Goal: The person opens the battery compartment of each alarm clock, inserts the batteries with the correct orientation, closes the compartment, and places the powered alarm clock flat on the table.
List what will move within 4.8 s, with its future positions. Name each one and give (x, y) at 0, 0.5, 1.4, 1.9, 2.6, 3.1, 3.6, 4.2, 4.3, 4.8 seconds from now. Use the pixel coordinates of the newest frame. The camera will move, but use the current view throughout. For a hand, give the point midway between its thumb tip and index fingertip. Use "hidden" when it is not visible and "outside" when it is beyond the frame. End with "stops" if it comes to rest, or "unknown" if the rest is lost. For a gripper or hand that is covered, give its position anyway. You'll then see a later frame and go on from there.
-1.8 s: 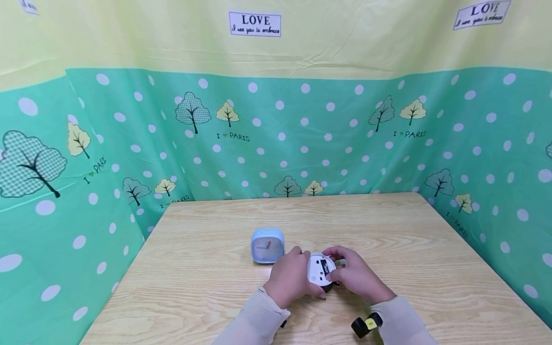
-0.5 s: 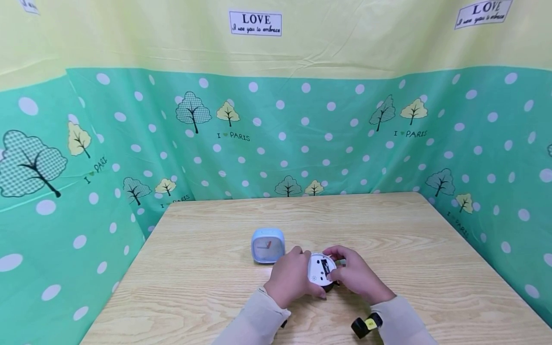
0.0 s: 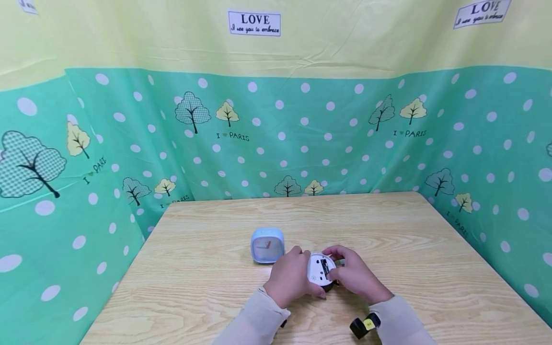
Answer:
right hand: (324, 267) (323, 267) (337, 254) (341, 259) (343, 267) stops

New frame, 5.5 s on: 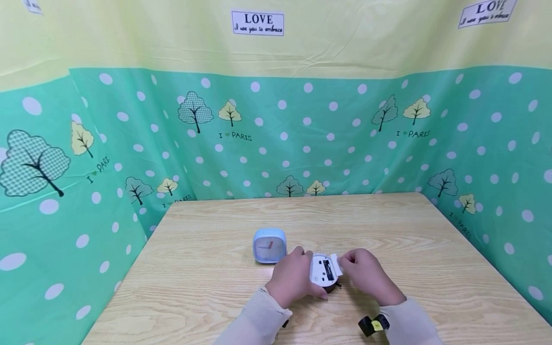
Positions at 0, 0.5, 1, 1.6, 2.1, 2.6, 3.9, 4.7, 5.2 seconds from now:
right hand: (340, 267) (335, 267) (333, 269) (332, 270) (327, 270) (325, 267) (328, 271) (329, 272) (328, 264)

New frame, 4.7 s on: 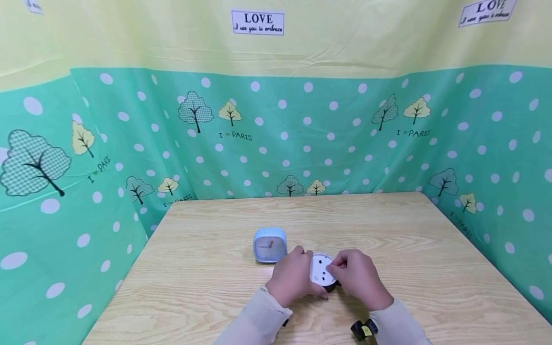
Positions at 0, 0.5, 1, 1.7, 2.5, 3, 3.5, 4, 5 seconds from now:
left hand: (317, 278) (316, 278) (316, 278) (317, 278) (317, 278) (301, 277) (294, 272) (296, 272) (315, 258)
right hand: (329, 271) (328, 263) (326, 264) (326, 266) (326, 266) (326, 265) (335, 255) stops

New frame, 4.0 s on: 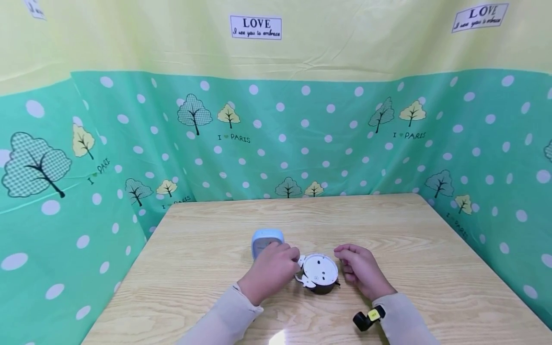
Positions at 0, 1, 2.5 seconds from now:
left hand: (294, 272) (313, 258) unknown

